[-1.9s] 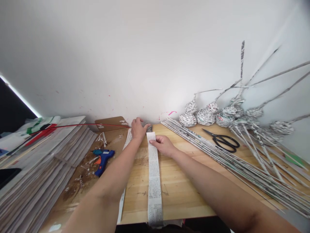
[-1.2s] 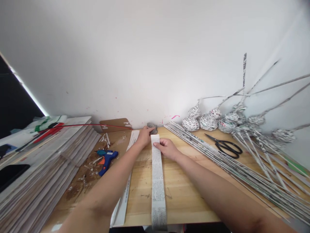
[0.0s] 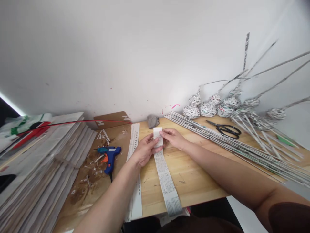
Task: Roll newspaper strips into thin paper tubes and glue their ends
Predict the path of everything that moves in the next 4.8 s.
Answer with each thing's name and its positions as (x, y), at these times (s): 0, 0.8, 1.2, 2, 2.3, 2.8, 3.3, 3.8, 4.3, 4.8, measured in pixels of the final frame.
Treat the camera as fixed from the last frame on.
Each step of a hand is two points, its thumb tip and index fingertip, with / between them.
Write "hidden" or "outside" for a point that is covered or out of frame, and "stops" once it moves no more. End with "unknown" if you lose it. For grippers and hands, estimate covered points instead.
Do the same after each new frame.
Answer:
left hand: (161, 139)/(161, 133) (158, 138)/(162, 138) (161, 140)/(165, 141) stops

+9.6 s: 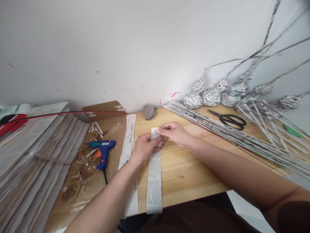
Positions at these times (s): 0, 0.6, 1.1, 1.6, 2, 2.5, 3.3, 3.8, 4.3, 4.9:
left hand: (163, 137)/(163, 139) (165, 138)/(166, 140) (164, 137)/(167, 140) (167, 140)/(169, 141) (168, 139)/(170, 140) (166, 139)/(169, 140) (169, 142)/(172, 142) (171, 143)/(172, 143) stops

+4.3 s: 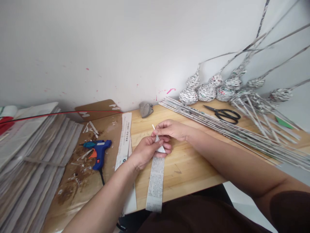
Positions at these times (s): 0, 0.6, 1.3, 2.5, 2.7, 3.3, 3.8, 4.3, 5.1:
right hand: (153, 132)/(154, 136) (153, 132)/(154, 135) (153, 130)/(157, 133) (153, 130)/(160, 131) (153, 128)/(156, 132) (153, 128)/(158, 131) (153, 127)/(156, 131) stops

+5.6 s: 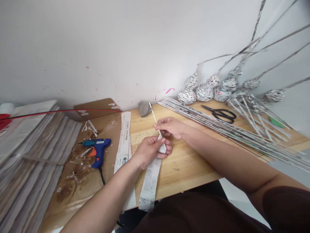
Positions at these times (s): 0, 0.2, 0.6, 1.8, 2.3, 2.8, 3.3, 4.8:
newspaper strip rolled into a thin tube: (156, 161) (156, 160) (157, 159) (158, 157) (156, 153) (154, 151) (156, 151) (163, 151)
left hand: (167, 138)/(170, 144) (167, 138)/(170, 143) (168, 138)/(171, 144) (167, 138)/(170, 143) (164, 134)/(168, 140) (162, 133)/(166, 138) (163, 134)/(167, 139) (169, 140)/(172, 144)
right hand: (153, 126)/(159, 129) (154, 127)/(159, 130) (154, 126)/(157, 130) (154, 126)/(156, 130) (151, 116)/(149, 117) (143, 109)/(145, 108) (154, 123)/(148, 129) (157, 127)/(158, 130)

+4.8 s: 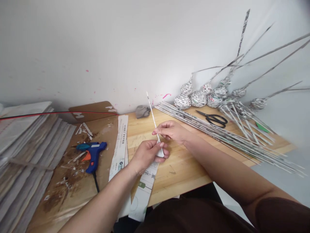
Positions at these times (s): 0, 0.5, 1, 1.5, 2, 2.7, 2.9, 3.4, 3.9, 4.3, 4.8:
newspaper strip rolled into a thin tube: (159, 154) (161, 155) (161, 156) (161, 156) (161, 154) (161, 155) (162, 155) (162, 154) (164, 155) stops
left hand: (165, 143)/(168, 147) (166, 144)/(169, 149) (167, 145)/(169, 150) (167, 146)/(169, 150) (166, 144)/(168, 149) (167, 145)/(170, 151) (167, 145)/(169, 151) (167, 146)/(170, 150) (170, 149)/(173, 156) stops
right hand: (154, 130)/(154, 133) (154, 131)/(157, 134) (154, 131)/(158, 134) (153, 132)/(155, 136) (154, 134)/(155, 136) (154, 134)/(154, 137) (154, 135)/(158, 136) (156, 131)/(156, 134) (160, 123)/(158, 127) (160, 119)/(159, 127) (157, 122)/(159, 132)

